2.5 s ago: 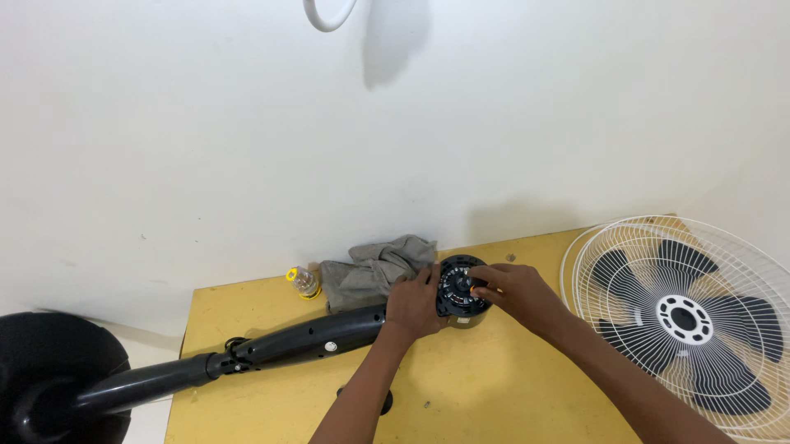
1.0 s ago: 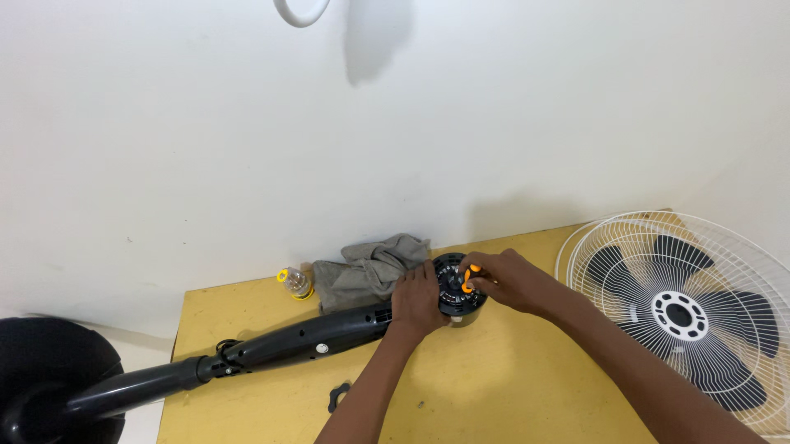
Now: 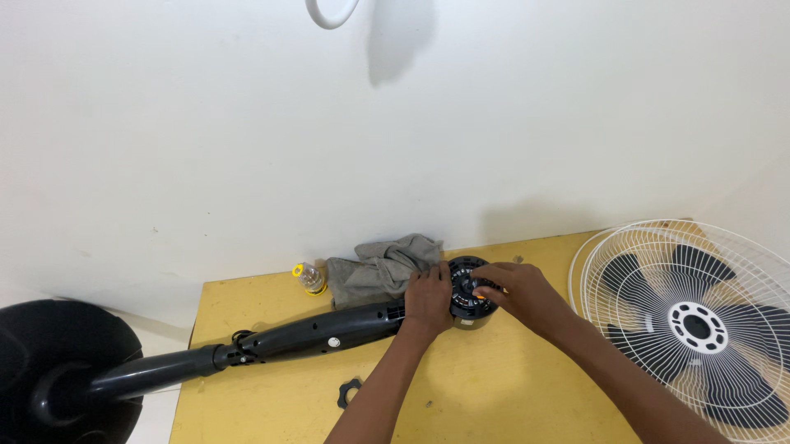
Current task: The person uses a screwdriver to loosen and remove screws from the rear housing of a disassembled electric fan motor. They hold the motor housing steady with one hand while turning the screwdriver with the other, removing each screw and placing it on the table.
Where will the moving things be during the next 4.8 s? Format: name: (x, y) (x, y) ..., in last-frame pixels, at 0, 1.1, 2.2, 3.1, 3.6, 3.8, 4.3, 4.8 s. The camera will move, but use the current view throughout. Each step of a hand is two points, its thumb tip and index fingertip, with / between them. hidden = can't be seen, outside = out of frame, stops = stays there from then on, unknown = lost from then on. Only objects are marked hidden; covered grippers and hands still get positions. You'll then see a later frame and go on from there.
right hand: (477, 294)/(473, 272) (481, 290)/(477, 266) (474, 283)/(472, 262) (469, 287)/(490, 280) (473, 291)/(477, 273) (480, 296)/(475, 283) (463, 286)/(478, 278) (472, 288)/(469, 272)

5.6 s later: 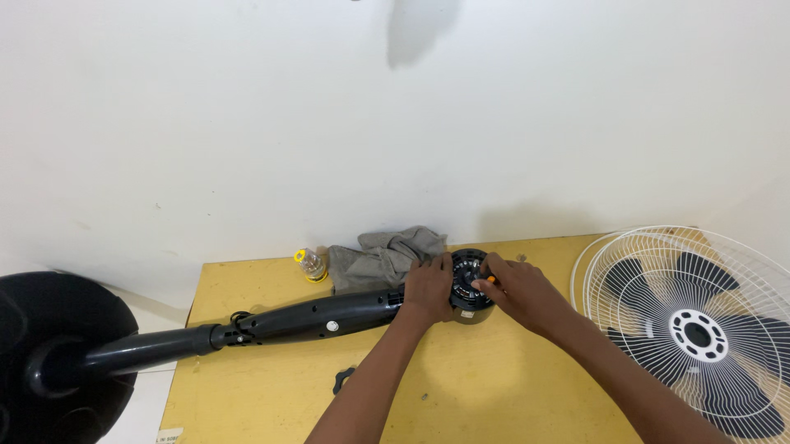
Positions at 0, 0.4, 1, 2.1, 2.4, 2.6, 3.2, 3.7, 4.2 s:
right hand: (477, 283)/(489, 274) (483, 277)/(490, 267) (474, 276)/(483, 266) (477, 276)/(493, 266) (482, 277)/(477, 250) (491, 274)/(481, 260) (474, 275)/(483, 267) (468, 273)/(488, 268) (469, 272)/(493, 270)

